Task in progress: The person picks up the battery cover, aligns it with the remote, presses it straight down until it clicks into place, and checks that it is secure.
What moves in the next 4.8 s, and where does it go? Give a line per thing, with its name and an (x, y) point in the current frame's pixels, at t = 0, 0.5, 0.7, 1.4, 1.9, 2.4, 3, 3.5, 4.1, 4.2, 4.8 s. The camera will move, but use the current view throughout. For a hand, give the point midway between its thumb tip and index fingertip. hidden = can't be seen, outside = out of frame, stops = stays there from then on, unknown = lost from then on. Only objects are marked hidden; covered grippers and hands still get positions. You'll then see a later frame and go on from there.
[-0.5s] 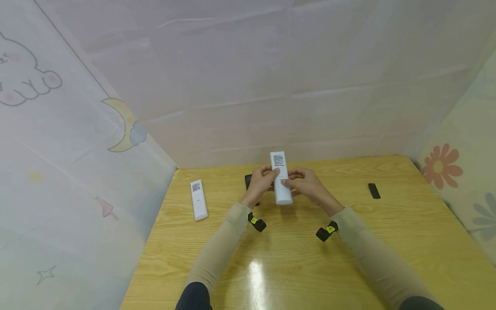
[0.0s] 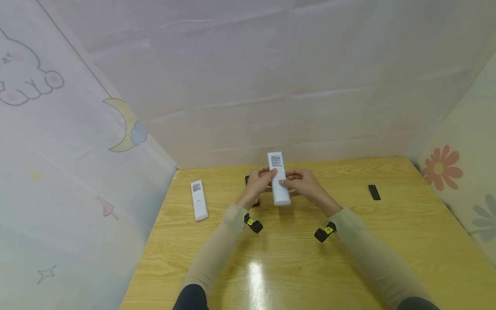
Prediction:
white remote control: (279, 179) (274, 176) (273, 175) (265, 174) (257, 175) (250, 174) (244, 176) (240, 178) (234, 181) stops
left hand: (280, 169) (275, 170) (273, 168) (264, 168) (256, 169) (250, 168) (244, 171) (240, 172) (234, 175) (233, 176) (231, 178)
right hand: (287, 180) (286, 177) (285, 177) (277, 180) (269, 180) (261, 180) (254, 183) (251, 185) (245, 186) stops

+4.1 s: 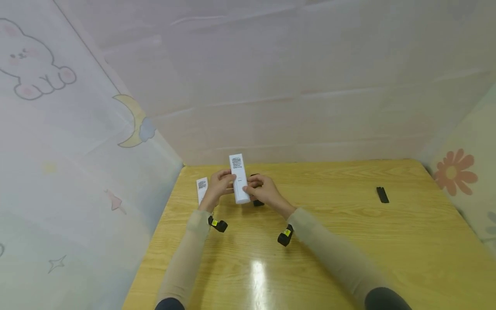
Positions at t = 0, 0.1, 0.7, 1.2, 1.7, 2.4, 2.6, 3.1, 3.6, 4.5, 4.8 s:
white remote control: (239, 179) (239, 179) (237, 182) (237, 182) (237, 184) (236, 185) (235, 186) (233, 189) (232, 191) (230, 192) (230, 194)
left hand: (239, 174) (239, 174) (236, 176) (237, 177) (236, 179) (235, 180) (234, 181) (233, 185) (232, 188) stops
right hand: (250, 185) (249, 185) (247, 187) (247, 188) (247, 190) (246, 192) (246, 192) (243, 195) (242, 197) stops

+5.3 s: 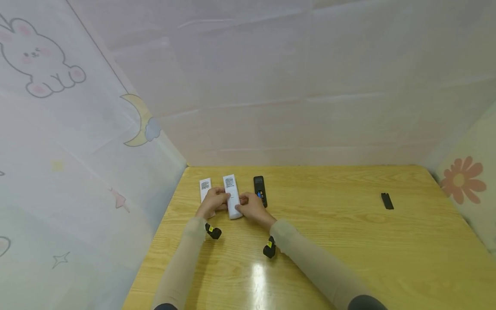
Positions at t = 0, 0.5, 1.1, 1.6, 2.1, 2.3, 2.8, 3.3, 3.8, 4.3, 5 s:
left hand: (233, 193) (234, 194) (234, 196) (234, 192) (234, 185) (234, 185) (237, 183) (242, 183) (247, 183) (253, 184) (260, 187)
right hand: (241, 204) (239, 207) (242, 207) (243, 201) (247, 194) (250, 193) (264, 188) (277, 184) (289, 182) (301, 179) (308, 175)

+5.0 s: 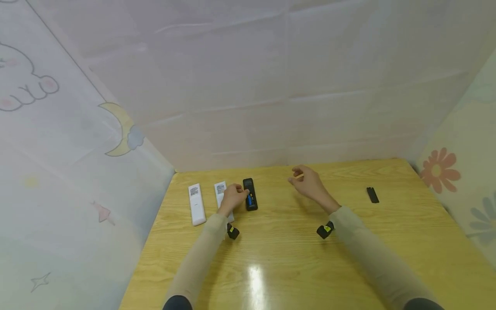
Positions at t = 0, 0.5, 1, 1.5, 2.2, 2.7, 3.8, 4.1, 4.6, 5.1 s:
right hand: (296, 175) (309, 167) (327, 164) (341, 167) (355, 170) (364, 174) (377, 181) (378, 185) stops

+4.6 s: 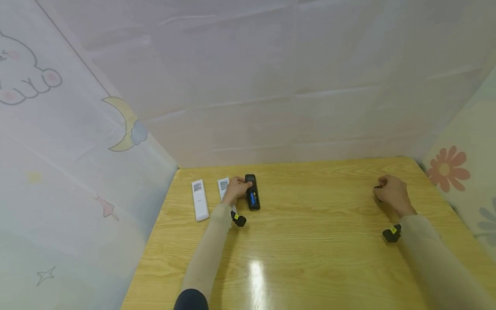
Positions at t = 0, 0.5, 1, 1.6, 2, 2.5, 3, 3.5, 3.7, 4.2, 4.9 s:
black remote control: (253, 192) (254, 193) (256, 194) (256, 191) (257, 190) (257, 189) (258, 188) (259, 187) (259, 187) (261, 186) (263, 186)
black battery cover: (378, 193) (379, 195) (374, 191) (364, 186) (360, 184) (358, 184) (351, 181) (349, 178) (346, 177) (342, 177) (335, 175)
left hand: (254, 183) (255, 184) (258, 184) (257, 180) (258, 180) (259, 179) (260, 177) (260, 176) (261, 176) stops
right hand: (385, 186) (386, 186) (383, 184) (372, 180) (368, 178) (365, 175) (358, 173) (356, 170) (354, 169) (349, 169) (342, 166)

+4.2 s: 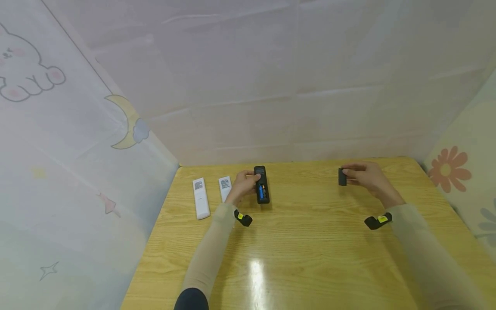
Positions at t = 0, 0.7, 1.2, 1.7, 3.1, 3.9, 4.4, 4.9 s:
black remote control: (262, 185) (264, 185) (265, 185) (266, 184) (272, 181) (275, 181) stops
black battery cover: (343, 177) (336, 174) (332, 170) (327, 168) (313, 169) (306, 170) (304, 169) (301, 169)
left hand: (263, 174) (265, 174) (267, 174) (267, 173) (274, 171) (277, 170) stops
right hand: (350, 169) (344, 166) (340, 162) (334, 159) (320, 160) (312, 162) stops

